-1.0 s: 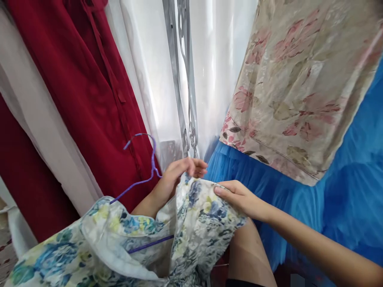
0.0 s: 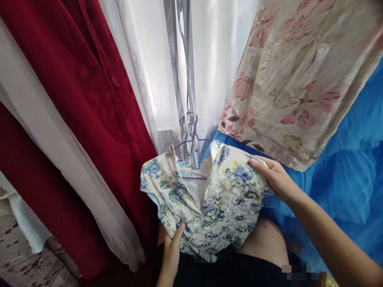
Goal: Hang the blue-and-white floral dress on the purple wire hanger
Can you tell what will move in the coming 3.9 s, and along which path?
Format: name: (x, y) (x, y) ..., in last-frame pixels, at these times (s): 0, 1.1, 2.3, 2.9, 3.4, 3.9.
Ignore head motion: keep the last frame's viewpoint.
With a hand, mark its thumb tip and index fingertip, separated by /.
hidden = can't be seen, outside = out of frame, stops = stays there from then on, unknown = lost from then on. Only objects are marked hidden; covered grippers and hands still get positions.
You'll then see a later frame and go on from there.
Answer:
blue-and-white floral dress: (202, 203) (192, 206) (203, 193) (203, 189) (205, 191) (209, 194)
left hand: (182, 222)/(174, 213) (203, 254)/(194, 237) (216, 223)/(217, 223) (213, 205)/(215, 201) (190, 151)/(191, 155) (153, 181)/(154, 187)
right hand: (249, 164)/(245, 166) (211, 199)/(213, 207) (207, 170)/(209, 180) (212, 151)/(211, 157) (204, 163)/(207, 168) (213, 181)/(216, 188)

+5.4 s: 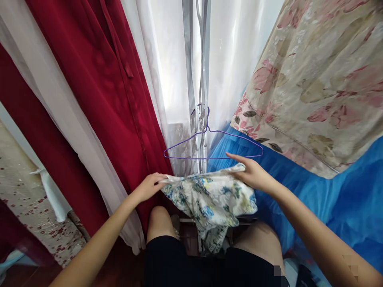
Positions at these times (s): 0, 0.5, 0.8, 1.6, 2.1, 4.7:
blue-and-white floral dress: (209, 203) (196, 186) (207, 185) (208, 191) (209, 192) (190, 202)
purple wire hanger: (208, 137) (208, 137) (209, 135) (205, 137) (206, 136) (198, 139)
left hand: (169, 184)/(166, 183) (177, 150)/(182, 147) (181, 149)/(185, 147) (166, 149)/(170, 150) (158, 159)/(164, 159) (160, 220)/(179, 207)
right hand: (233, 173)/(224, 161) (220, 169)/(214, 169) (245, 157)/(255, 137) unknown

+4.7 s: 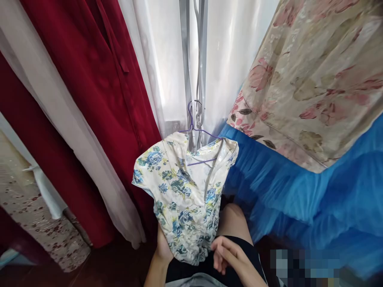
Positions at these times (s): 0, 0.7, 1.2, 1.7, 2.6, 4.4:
blue-and-white floral dress: (187, 198) (192, 195) (193, 184) (191, 188) (199, 182) (210, 193)
left hand: (157, 215)/(176, 203) (190, 218)/(192, 210) (204, 222)/(203, 215) (202, 219)/(202, 224) (211, 226)/(209, 231) unknown
right hand: (217, 244)/(212, 253) (212, 207)/(214, 215) (204, 218)/(209, 229) (204, 182)/(202, 193) (195, 158)/(199, 165) (229, 200)/(235, 207)

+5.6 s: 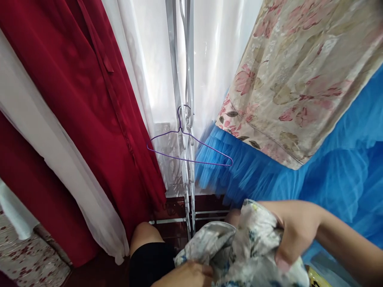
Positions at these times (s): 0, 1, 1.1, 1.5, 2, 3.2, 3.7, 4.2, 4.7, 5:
blue-and-white floral dress: (242, 251) (189, 186) (189, 184) (187, 185) (191, 188) (198, 193) (193, 197) (185, 198) (185, 194) (192, 187)
purple wire hanger: (183, 140) (183, 140) (183, 140) (179, 136) (169, 118) (204, 125) (194, 137) stops
left hand: outside (144, 157)/(145, 158) (144, 147)/(146, 149) (154, 136)/(152, 139) (155, 131)/(147, 139) unknown
right hand: (295, 286)/(269, 267) (204, 142)/(207, 140) (203, 142)/(205, 141) (219, 151)/(221, 158) (234, 127)/(239, 145) (250, 146)/(248, 149) (247, 190)/(251, 187) (189, 201)/(189, 210) (194, 208)/(198, 216) (195, 218)/(198, 225)

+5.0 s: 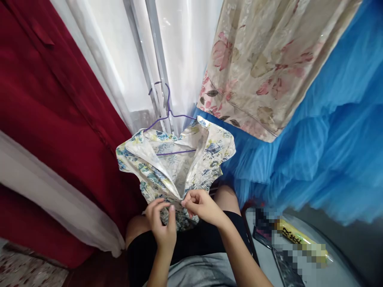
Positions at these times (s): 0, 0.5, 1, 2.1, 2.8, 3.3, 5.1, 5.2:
blue-and-white floral dress: (177, 174) (175, 169) (178, 170) (196, 171) (208, 195) (195, 202) (183, 177) (182, 177)
left hand: (172, 206)/(165, 202) (189, 199)/(193, 203) (178, 177)/(179, 169) (159, 173)/(160, 176) (208, 177)/(213, 186) (152, 195)/(142, 198) (139, 135)/(141, 137) (130, 143)/(130, 146)
right hand: (182, 203)/(186, 208) (188, 150)/(189, 157) (180, 136)/(185, 143) (213, 175)/(213, 181) (205, 188)/(208, 196) (206, 173)/(207, 175) unknown

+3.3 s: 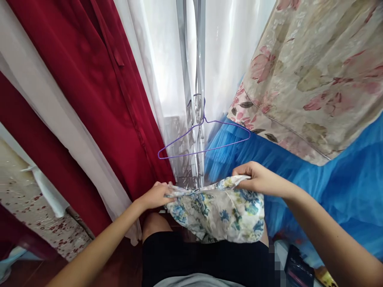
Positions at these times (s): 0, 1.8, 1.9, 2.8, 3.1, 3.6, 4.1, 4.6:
blue-and-white floral dress: (218, 211) (208, 184) (207, 183) (196, 203) (150, 202) (174, 190) (189, 183) (194, 180)
purple wire hanger: (204, 130) (201, 129) (202, 128) hidden (156, 122) (178, 128) (190, 132) (190, 132)
left hand: (175, 194)/(166, 194) (173, 137)/(173, 139) (164, 143)/(163, 146) unknown

